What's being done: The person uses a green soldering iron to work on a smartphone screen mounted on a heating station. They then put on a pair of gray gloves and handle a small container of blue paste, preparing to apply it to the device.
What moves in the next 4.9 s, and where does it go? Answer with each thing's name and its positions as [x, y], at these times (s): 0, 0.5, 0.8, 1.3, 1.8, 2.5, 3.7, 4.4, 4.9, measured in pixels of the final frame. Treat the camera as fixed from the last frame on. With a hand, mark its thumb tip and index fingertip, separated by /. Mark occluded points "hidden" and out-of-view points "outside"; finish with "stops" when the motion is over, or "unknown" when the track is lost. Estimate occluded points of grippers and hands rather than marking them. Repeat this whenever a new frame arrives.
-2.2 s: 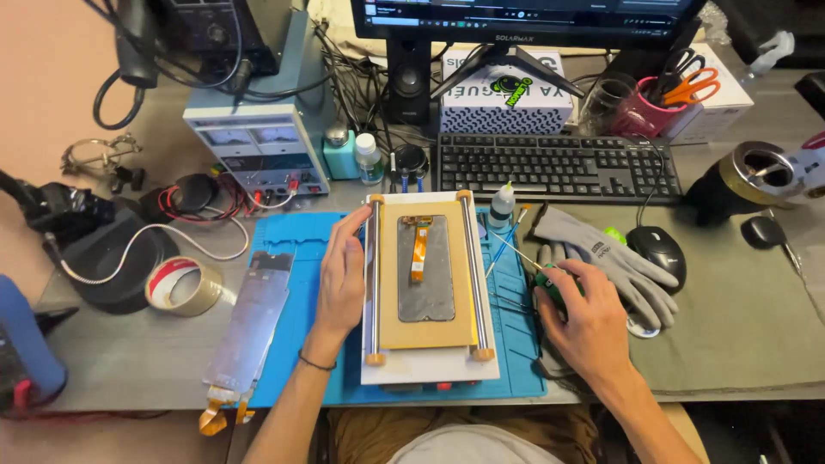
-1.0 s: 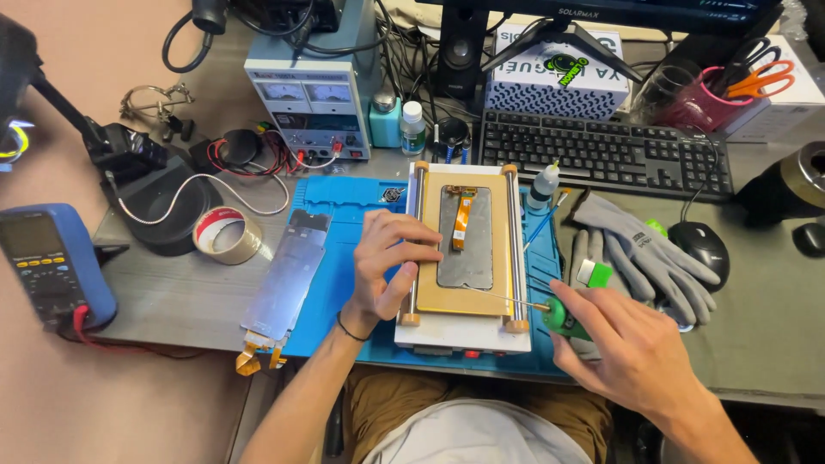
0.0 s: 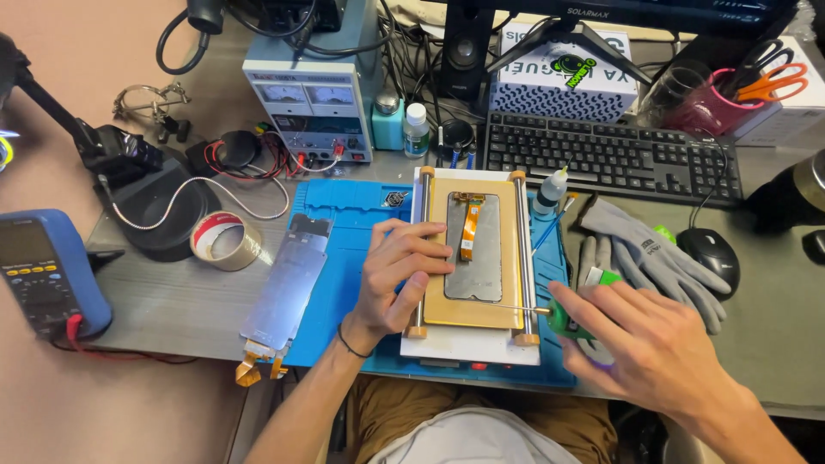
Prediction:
green soldering-iron-style tool: [567, 320] [558, 326] [559, 329] [551, 338] [559, 335] [557, 327] stops
right hand: [562, 332]/[556, 291] [553, 345]/[537, 299] [555, 348]/[539, 288] [543, 358]/[534, 300] [562, 357]/[544, 301] [563, 343]/[541, 295] stops

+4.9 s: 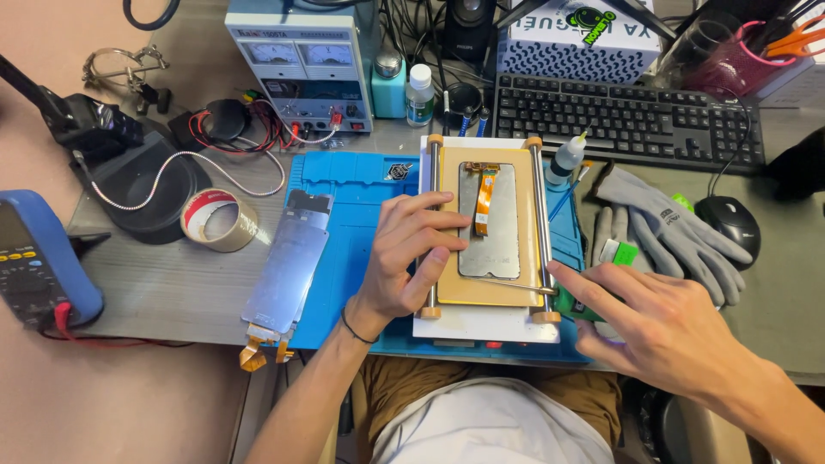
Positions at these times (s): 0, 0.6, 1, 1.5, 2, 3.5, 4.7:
green soldering-iron-style tool: [572, 303] [573, 304] [583, 303] [580, 308] [579, 343] [600, 372] [568, 367]
left hand: [444, 249]/[462, 250] [444, 249]/[463, 250] [444, 250]/[462, 250] [442, 249]/[462, 250] [442, 249]/[462, 250] [392, 240]/[382, 249] [435, 252]/[479, 249]
right hand: [578, 317]/[555, 269] [576, 320]/[555, 269] [587, 316]/[565, 269] [586, 325]/[565, 272] [581, 361]/[573, 286] [585, 386]/[569, 328] [554, 374]/[526, 320]

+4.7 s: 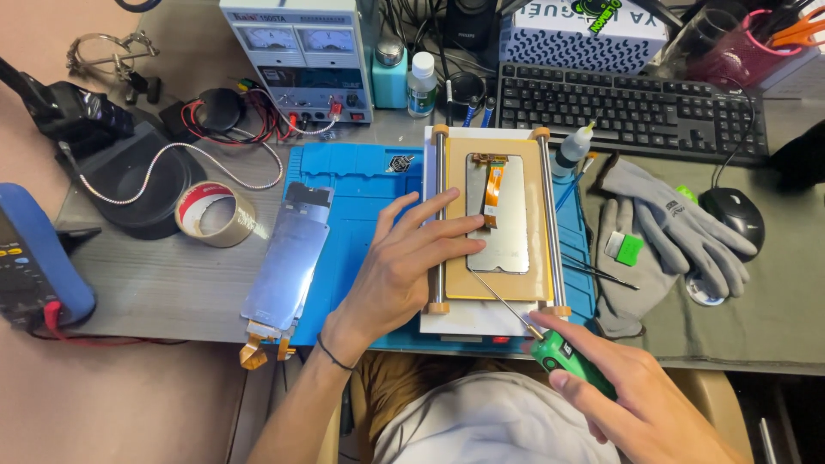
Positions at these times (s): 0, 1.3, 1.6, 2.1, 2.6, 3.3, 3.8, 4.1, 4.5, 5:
green soldering-iron-style tool: [570, 363] [544, 393] [540, 398] [522, 403] [513, 404] [502, 404] [509, 406] [537, 405] [539, 407] [566, 412]
left hand: [435, 249]/[481, 245] [445, 244]/[482, 243] [433, 241]/[481, 234] [451, 247]/[473, 226] [436, 244]/[467, 251] [447, 247]/[463, 258] [444, 246]/[464, 252] [449, 247]/[466, 252] [441, 244]/[466, 250] [487, 313]/[485, 312]
right hand: [556, 371]/[526, 316] [533, 381]/[514, 355] [532, 396]/[510, 332] [513, 383]/[488, 324] [507, 387]/[484, 322] [498, 380]/[477, 324] [505, 389]/[481, 322] [529, 390]/[515, 341] [524, 389]/[514, 363] [548, 429]/[533, 369]

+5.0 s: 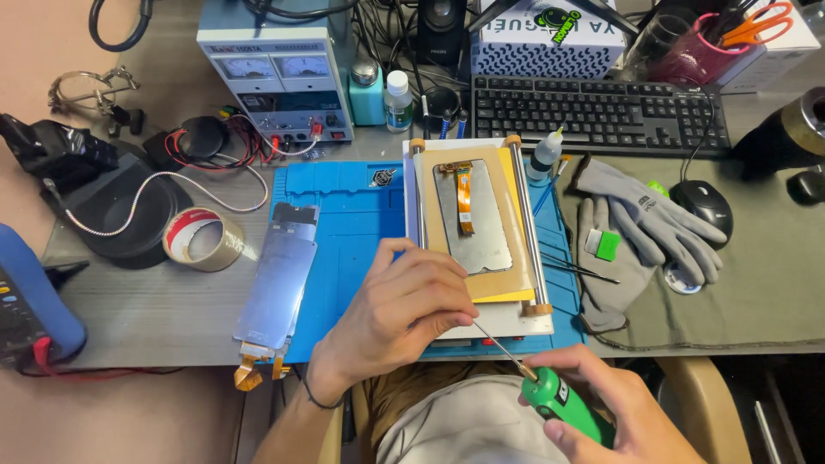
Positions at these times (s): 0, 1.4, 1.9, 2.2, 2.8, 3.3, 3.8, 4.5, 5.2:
green soldering-iron-style tool: [559, 403] [556, 364] [550, 364] [541, 368] [561, 364] [561, 364] [560, 365] [555, 363] [553, 363]
left hand: [474, 313]/[473, 312] [445, 280]/[458, 255] [446, 281]/[458, 255] [447, 299]/[459, 256] [449, 292]/[455, 257] [444, 279]/[456, 257] [434, 268]/[456, 257] [437, 270]/[456, 257] [423, 260]/[457, 249]
right hand: [543, 421]/[526, 365] [543, 374]/[532, 311] [541, 373]/[532, 309] [536, 380]/[524, 315] [560, 376]/[539, 312] [560, 374]/[539, 311] [557, 373]/[538, 311] [548, 369]/[533, 309] [550, 366]/[531, 310]

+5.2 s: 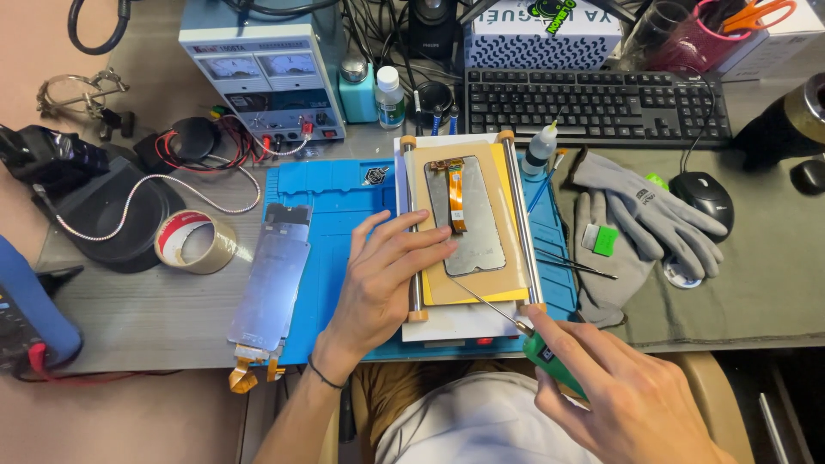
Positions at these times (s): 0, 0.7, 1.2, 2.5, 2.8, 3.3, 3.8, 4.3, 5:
green soldering-iron-style tool: [552, 361] [586, 283] [569, 271] [565, 267] [564, 269] [556, 278] [558, 268] [555, 265] [589, 278]
right hand: [549, 364]/[529, 308] [590, 292]/[575, 255] [576, 278]/[557, 247] [578, 276]/[558, 248] [575, 274]/[554, 248] [568, 281]/[546, 254] [564, 278]/[547, 247] [561, 275]/[544, 245] [580, 309]/[562, 240]

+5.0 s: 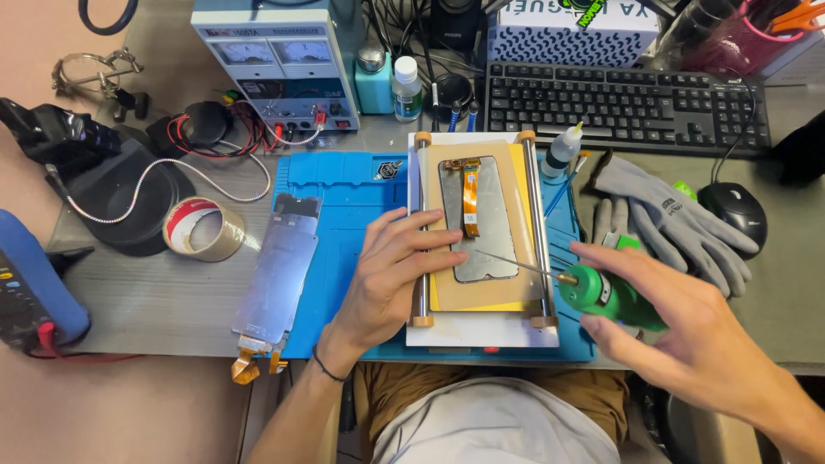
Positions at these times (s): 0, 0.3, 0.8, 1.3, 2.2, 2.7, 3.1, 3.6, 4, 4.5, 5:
green soldering-iron-style tool: [603, 294] [571, 404] [536, 419] [532, 422] [533, 423] [531, 423] [521, 426] [532, 422] [532, 424] [520, 426] [554, 429]
left hand: [436, 268]/[462, 258] [436, 268]/[463, 261] [499, 377]/[479, 247] [496, 391]/[468, 238] [499, 363]/[466, 275] [502, 359]/[466, 274] [498, 359]/[464, 276] [500, 351]/[465, 274] [499, 352]/[465, 273] [496, 353]/[466, 274] [478, 306]/[468, 296]
right hand: [592, 326]/[577, 252] [566, 412]/[527, 347] [532, 406]/[510, 332] [523, 407]/[505, 335] [527, 408]/[504, 335] [526, 407]/[502, 335] [515, 412]/[494, 344] [531, 413]/[505, 343] [528, 413]/[505, 341] [517, 415]/[491, 347] [544, 435]/[518, 362]

